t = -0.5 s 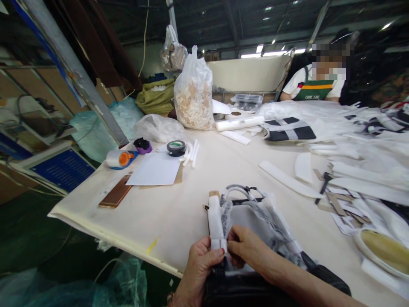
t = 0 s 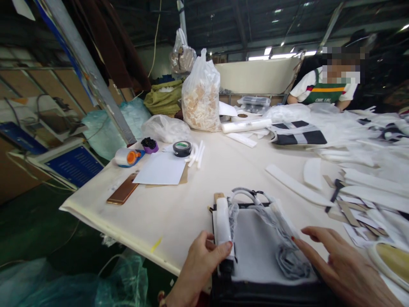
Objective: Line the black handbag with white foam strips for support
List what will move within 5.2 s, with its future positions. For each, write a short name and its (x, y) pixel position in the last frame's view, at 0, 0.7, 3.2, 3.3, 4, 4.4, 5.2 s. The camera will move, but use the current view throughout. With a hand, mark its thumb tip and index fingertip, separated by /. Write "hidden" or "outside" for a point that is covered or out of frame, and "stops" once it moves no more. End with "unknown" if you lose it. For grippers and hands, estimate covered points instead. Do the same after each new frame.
left hand: (231, 244)/(220, 241) (235, 253)/(244, 245) (227, 279)/(225, 247) (229, 277)/(224, 245) (231, 271)/(229, 247) (231, 272)/(227, 248) (230, 266)/(224, 244)
right hand: (297, 241)/(298, 235) (287, 244)/(286, 249) unknown

